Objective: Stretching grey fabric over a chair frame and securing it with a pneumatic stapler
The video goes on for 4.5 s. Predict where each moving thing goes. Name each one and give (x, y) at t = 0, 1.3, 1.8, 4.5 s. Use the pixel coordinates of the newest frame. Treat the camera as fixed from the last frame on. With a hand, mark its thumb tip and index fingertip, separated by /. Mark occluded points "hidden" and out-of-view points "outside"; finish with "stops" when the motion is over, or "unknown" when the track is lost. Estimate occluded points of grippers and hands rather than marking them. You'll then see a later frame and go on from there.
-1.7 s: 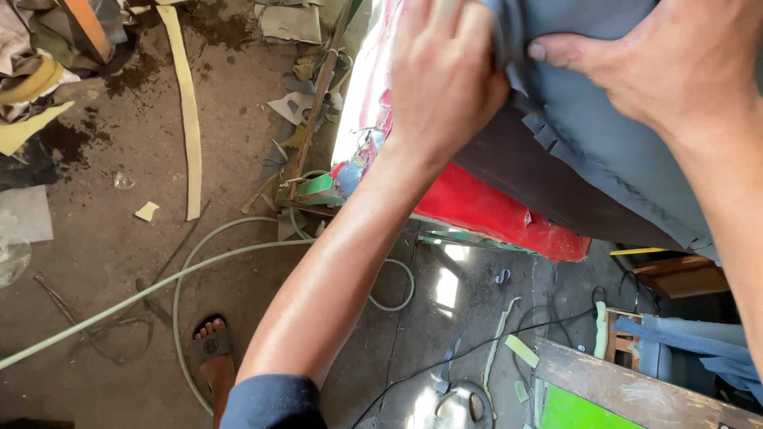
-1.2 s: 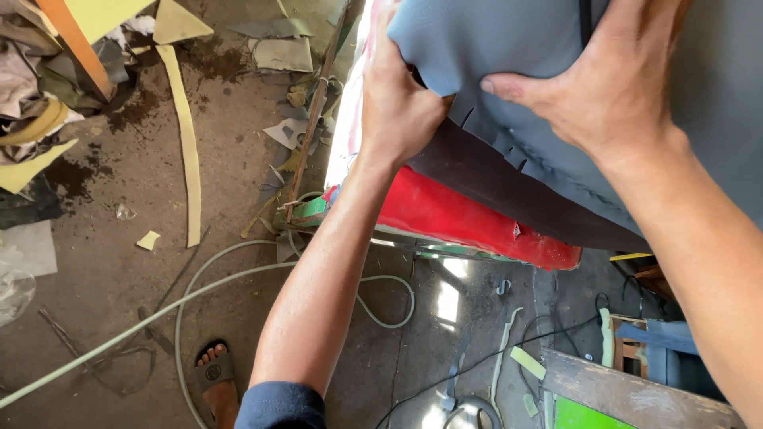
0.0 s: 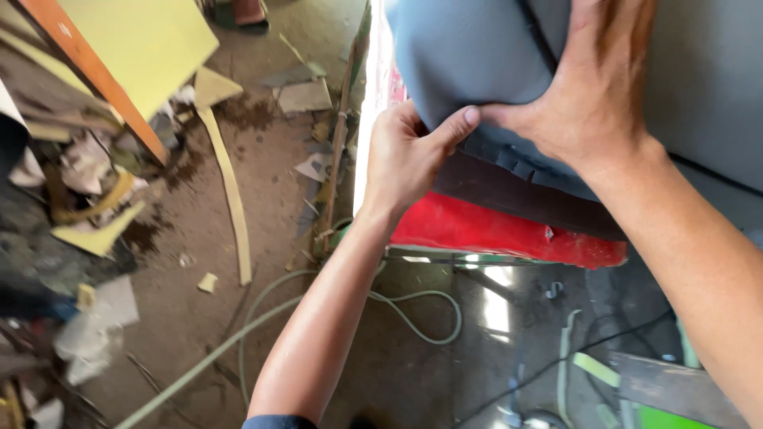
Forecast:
grey vinyl seat fabric: (548, 72) (602, 222) (591, 221) (604, 197)
left hand: (474, 112)/(439, 148) (446, 142)/(481, 151) (453, 128)/(469, 147) (451, 118)/(469, 108)
right hand: (477, 109)/outside (486, 156)/(494, 164) (490, 152)/(507, 159) (470, 113)/(546, 69)

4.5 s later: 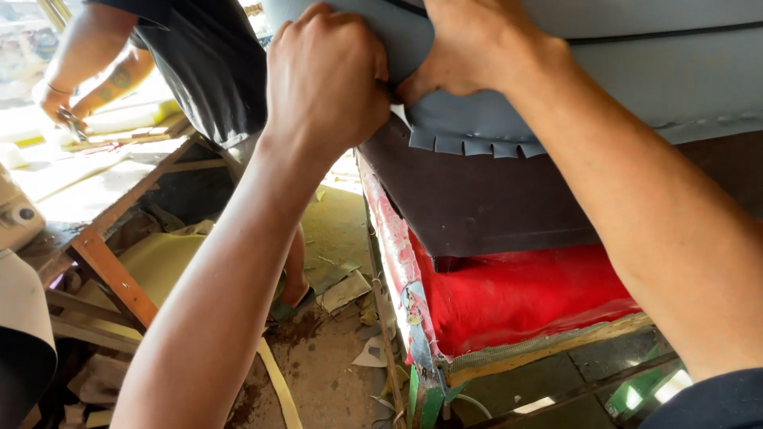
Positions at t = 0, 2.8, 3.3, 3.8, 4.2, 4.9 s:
grey vinyl seat fabric: (584, 66) (547, 7) (534, 33) (581, 72) (589, 92) (583, 87)
right hand: (401, 102)/(430, 27) (402, 95)/outside (411, 96)/outside (411, 123)/outside (410, 127)/outside (403, 116)/outside

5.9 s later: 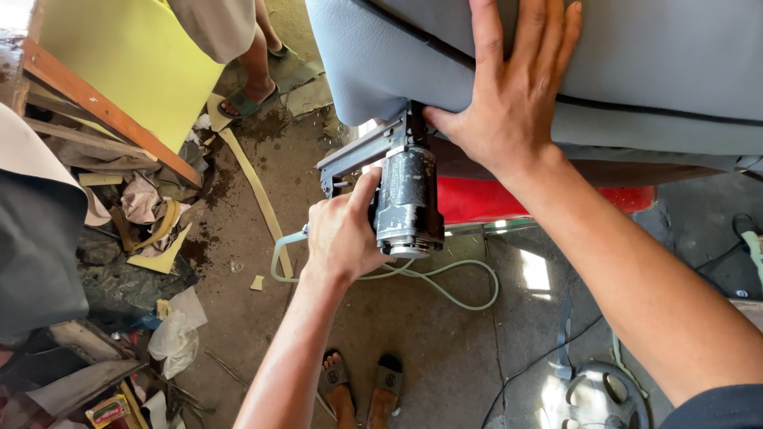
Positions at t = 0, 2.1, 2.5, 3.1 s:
grey vinyl seat fabric: (596, 66) outside outside (699, 6)
black pneumatic stapler: (393, 185) hidden hidden outside

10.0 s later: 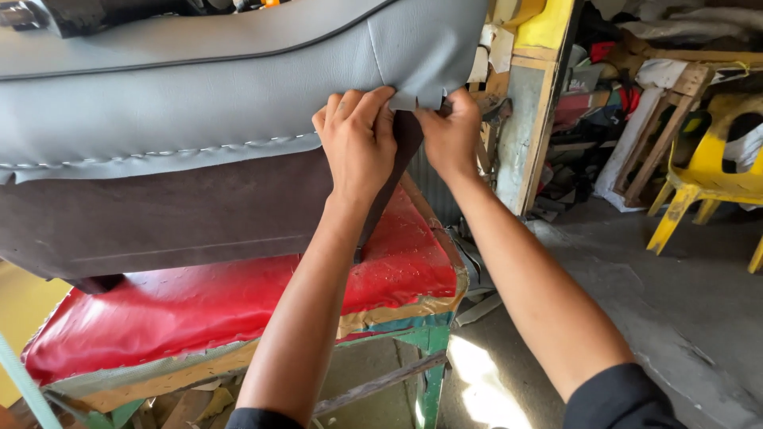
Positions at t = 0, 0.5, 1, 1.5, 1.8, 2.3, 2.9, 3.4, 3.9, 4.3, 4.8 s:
grey vinyl seat fabric: (227, 95) (246, 92) (282, 91) (282, 87) (259, 84) (244, 85) (235, 81) (224, 74) (221, 72) (227, 83) (272, 107)
black pneumatic stapler: (119, 12) (119, 12) (119, 12) (119, 12) (119, 12) (119, 12) (119, 12) (119, 12) (119, 12) outside (350, 350)
left hand: (385, 105)/(390, 94) (391, 105)/(402, 85) (393, 113)/(403, 86) (398, 109)/(418, 95) (399, 110)/(415, 97) (398, 110)/(413, 98) (401, 119)/(405, 93) (276, 190)/(274, 170) outside outside (368, 219)/(349, 242)
right hand: (416, 100)/(420, 94) (428, 96)/(447, 105) (425, 78)/(434, 76) (440, 93)/(444, 85) (408, 86)/(421, 82) (418, 83)/(427, 103) (417, 86)/(427, 97) (411, 90)/(425, 93) (418, 96)/(436, 104) (423, 105)/(448, 116) (424, 103)/(465, 115)

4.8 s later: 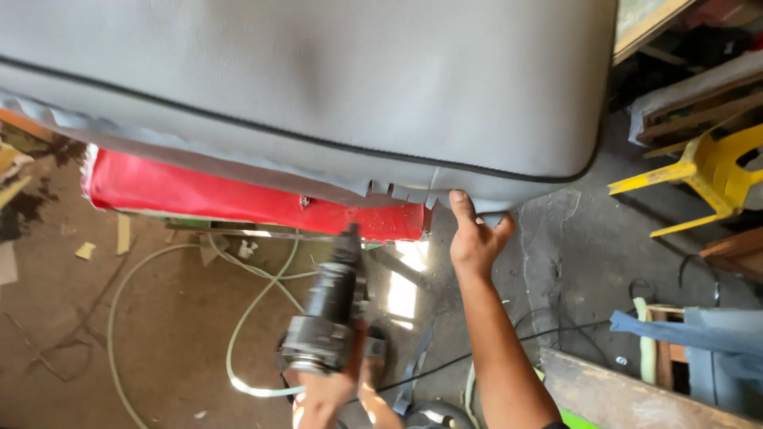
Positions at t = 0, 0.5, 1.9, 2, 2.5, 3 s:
grey vinyl seat fabric: (322, 77) (395, 113) (436, 120) (428, 121) (439, 114) (425, 124)
black pneumatic stapler: (330, 310) (442, 266) (460, 260) (459, 259) (452, 263) (385, 318)
left hand: (363, 321)/(347, 324) (451, 294)/(440, 303) (468, 288)/(468, 295) (469, 287)/(468, 295) (459, 295)/(452, 299) (408, 333)/(402, 332)
right hand: (461, 191)/(493, 196) (461, 193)/(493, 196) (474, 191)/(486, 187) (474, 192)/(486, 186) (492, 194)/(498, 190) (431, 206)/(435, 195)

